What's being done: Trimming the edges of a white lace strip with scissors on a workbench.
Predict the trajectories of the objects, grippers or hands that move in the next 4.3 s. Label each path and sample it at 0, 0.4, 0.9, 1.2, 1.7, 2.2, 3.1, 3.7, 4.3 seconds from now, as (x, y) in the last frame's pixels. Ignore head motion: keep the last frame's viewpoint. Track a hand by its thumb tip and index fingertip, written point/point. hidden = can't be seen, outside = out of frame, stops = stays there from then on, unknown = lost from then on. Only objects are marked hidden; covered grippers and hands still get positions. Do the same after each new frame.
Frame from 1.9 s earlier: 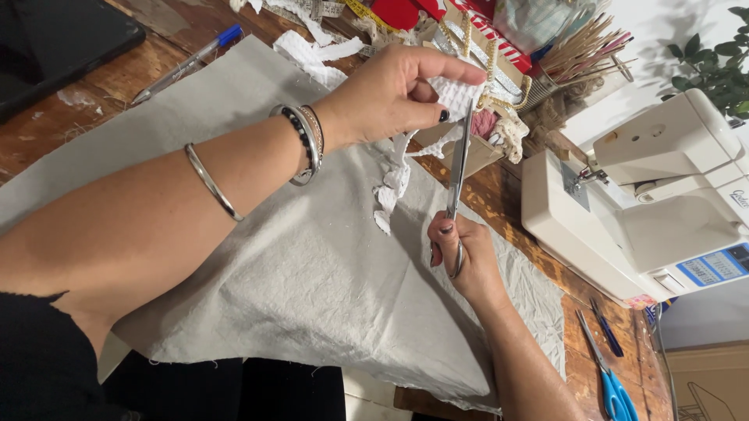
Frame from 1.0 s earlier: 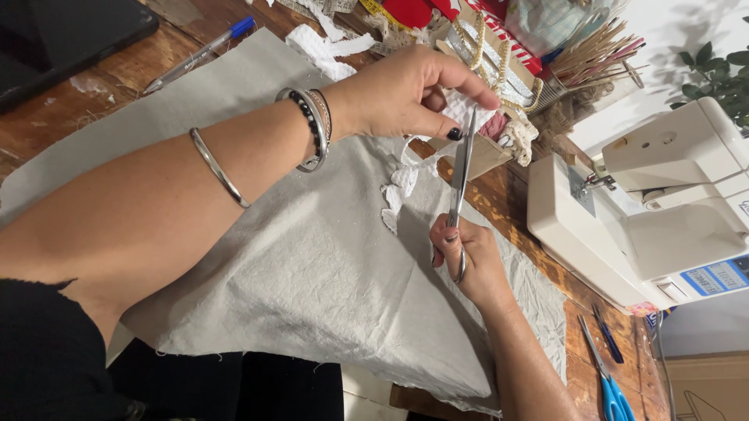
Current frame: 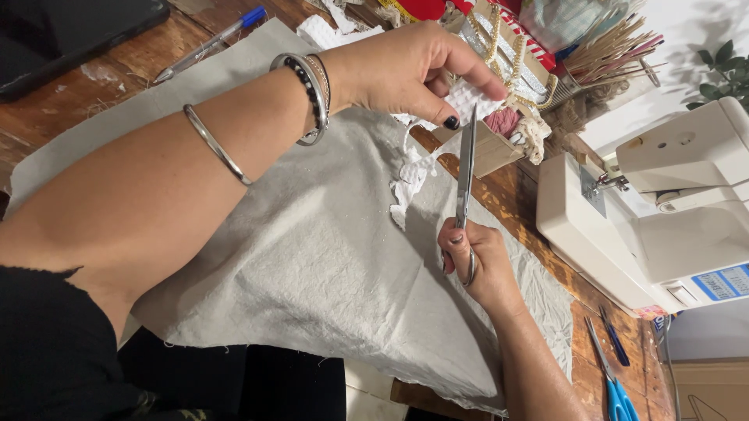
silver metal scissors: (463, 201) (457, 201) (451, 202) (450, 202) (451, 202) (452, 202) (455, 199) (489, 191) (540, 192)
white lace strip: (470, 101) (461, 104) (455, 125) (453, 125) (454, 128) (461, 135) (458, 134) (481, 89) (544, 161)
left hand: (454, 123)/(503, 99) (448, 120)/(488, 106) (438, 138)/(479, 131) (433, 134)/(473, 129) (436, 149)/(479, 135) (440, 151)/(483, 138) (458, 120)/(492, 124) (457, 101)/(507, 53) (512, 184)/(569, 140)
right hand: (453, 229)/(454, 262) (449, 232)/(452, 265) (443, 236)/(446, 264) (444, 235)/(447, 263) (444, 236)/(447, 264) (446, 235)/(448, 262) (449, 231)/(452, 260) (497, 213)/(464, 245) (487, 216)/(492, 191)

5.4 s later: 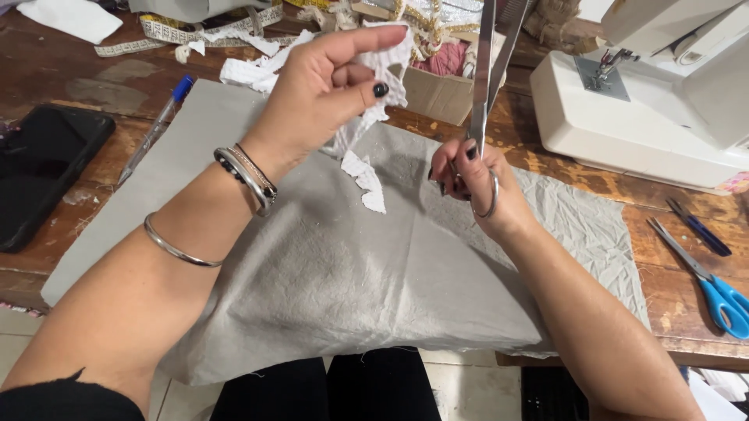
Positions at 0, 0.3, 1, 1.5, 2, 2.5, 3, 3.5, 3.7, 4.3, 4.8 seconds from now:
silver metal scissors: (480, 117) (436, 139) (419, 145) (418, 145) (427, 138) (412, 155) (410, 151) (411, 150) (412, 151) (412, 154) (414, 156)
white lace strip: (389, 64) (383, 50) (375, 44) (385, 55) (395, 74) (390, 73) (388, 75) (387, 69) (390, 71) (385, 66) (383, 65)
left hand: (382, 94)/(401, 31) (378, 78)/(391, 16) (367, 73)/(379, 17) (383, 76)/(384, 32) (386, 94)/(396, 48) (396, 97)/(383, 43) (396, 99)/(383, 46) (396, 98)/(381, 48) (398, 93)/(382, 41) (388, 95)/(381, 39) (382, 92)/(380, 36)
right hand: (468, 149)/(434, 178) (429, 182)/(432, 196) (419, 190)/(427, 205) (411, 181)/(414, 202) (419, 167)/(421, 197) (398, 180)/(408, 198) (394, 179)/(409, 196) (397, 171)/(399, 208) (396, 170)/(398, 214) (395, 178)/(401, 214) (399, 179)/(405, 213)

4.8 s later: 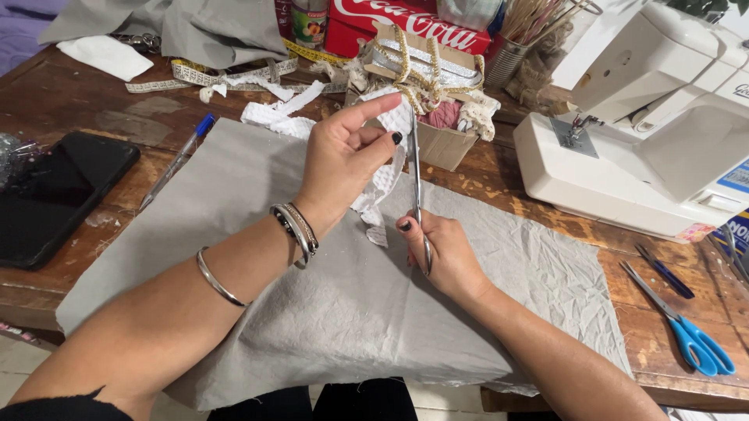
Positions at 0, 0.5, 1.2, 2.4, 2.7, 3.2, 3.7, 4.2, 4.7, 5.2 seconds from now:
silver metal scissors: (418, 196) (417, 196) (420, 192) (413, 203) (412, 203) (410, 204) (402, 210) stops
white lace strip: (397, 119) (390, 114) (398, 121) (384, 116) (379, 112) (381, 136) (370, 138) (365, 141) (381, 160) (380, 157)
left hand: (394, 141)/(396, 96) (397, 128)/(394, 93) (399, 146)/(403, 101) (375, 134)/(402, 88) (379, 136)/(398, 89) (369, 161)/(399, 118) (351, 153)/(396, 121) (339, 157)/(388, 130) (359, 181)/(409, 149) (357, 175)/(408, 144)
right hand: (404, 216)/(407, 247) (402, 218)/(408, 249) (407, 216)/(407, 246) (406, 231)/(421, 260) (405, 235)/(421, 259) (406, 234)/(412, 263) (399, 242)/(420, 266) (398, 248)/(419, 269) stops

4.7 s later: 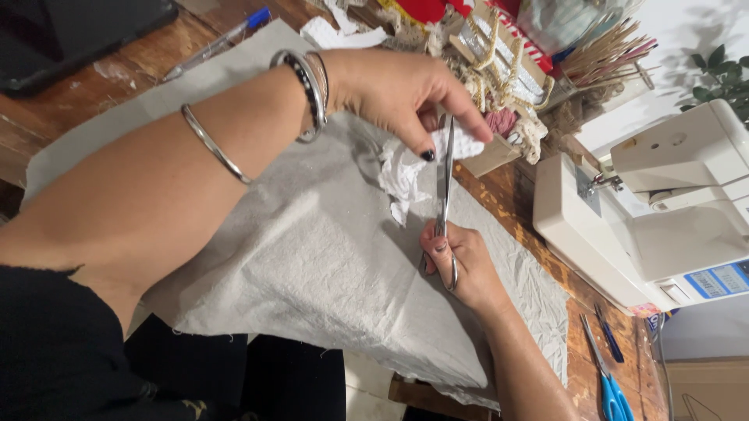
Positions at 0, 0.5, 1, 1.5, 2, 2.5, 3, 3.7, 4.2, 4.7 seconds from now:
silver metal scissors: (444, 205) (443, 202) (443, 202) (444, 202) (441, 202) (443, 203) (461, 193) (467, 190) (465, 197) (468, 198)
white lace strip: (456, 144) (459, 140) (458, 145) (468, 151) (463, 151) (464, 145) (477, 114) (474, 122) (476, 128) (480, 127)
left hand: (425, 155)/(489, 144) (427, 149)/(493, 138) (424, 157)/(490, 145) (447, 170)/(492, 152) (431, 160)/(486, 148) (433, 154)/(489, 144) (468, 102)/(507, 87) (465, 127)/(456, 105) (473, 150)/(464, 145) (477, 149)/(465, 145)
right hand: (436, 240)/(432, 259) (435, 238)/(434, 261) (435, 238)/(433, 260) (437, 236)/(429, 255) (436, 239)/(431, 259) (436, 238)/(431, 260) (456, 222)/(442, 250) (459, 218)/(445, 247) (450, 216)/(435, 242) (459, 218)/(433, 244)

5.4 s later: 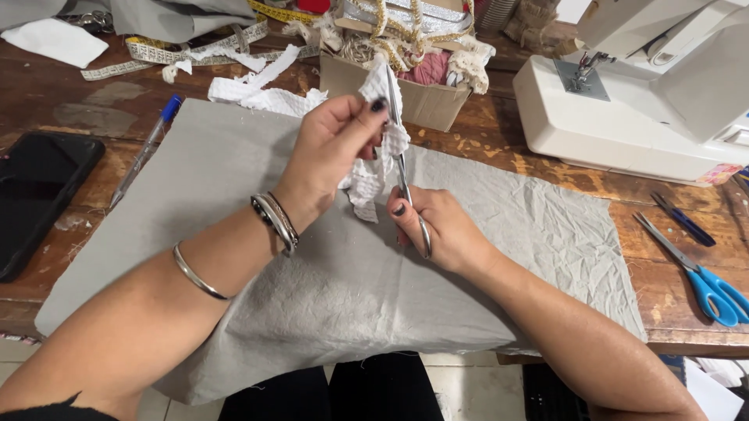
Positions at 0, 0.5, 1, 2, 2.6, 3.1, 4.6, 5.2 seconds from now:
white lace strip: (382, 96) (325, 75) (342, 99) (338, 105) (338, 106) (340, 98) (313, 67) (327, 87)
left hand: (384, 107)/(380, 124) (358, 90)/(370, 71) (387, 122)/(381, 85) (388, 123)/(368, 95) (382, 117)/(365, 95) (372, 128)/(363, 112) (353, 106)/(348, 102) (366, 124)/(360, 110)
right hand: (391, 195)/(396, 230) (397, 201)/(409, 233) (407, 192)/(413, 223) (394, 196)/(399, 221) (395, 193)/(400, 226) (396, 198)/(398, 221) (397, 208)/(413, 230) (397, 204)/(407, 222)

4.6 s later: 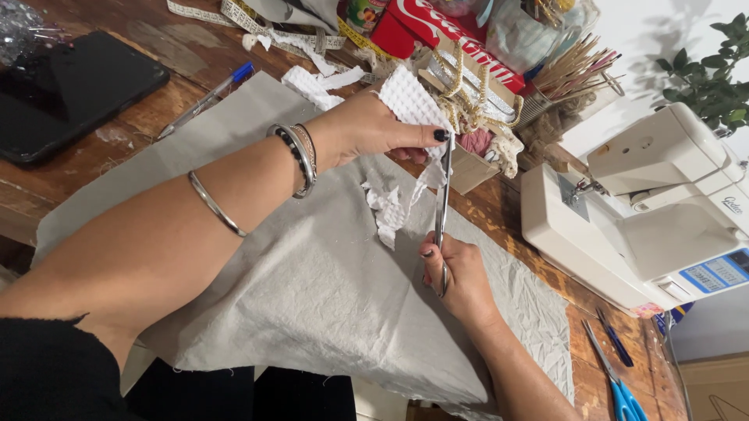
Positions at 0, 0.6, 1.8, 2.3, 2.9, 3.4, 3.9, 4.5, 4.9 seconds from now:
white lace strip: (413, 103) (419, 123) (436, 118) (446, 125) (442, 134) (432, 133) (451, 132) stops
left hand: (435, 147)/(424, 141) (441, 166)/(433, 152) (445, 140)/(405, 126) (449, 162)/(432, 155) (442, 155)/(423, 148) (432, 152)/(427, 140) (417, 162)/(448, 123) (421, 154)/(462, 141) (405, 143)/(460, 137)

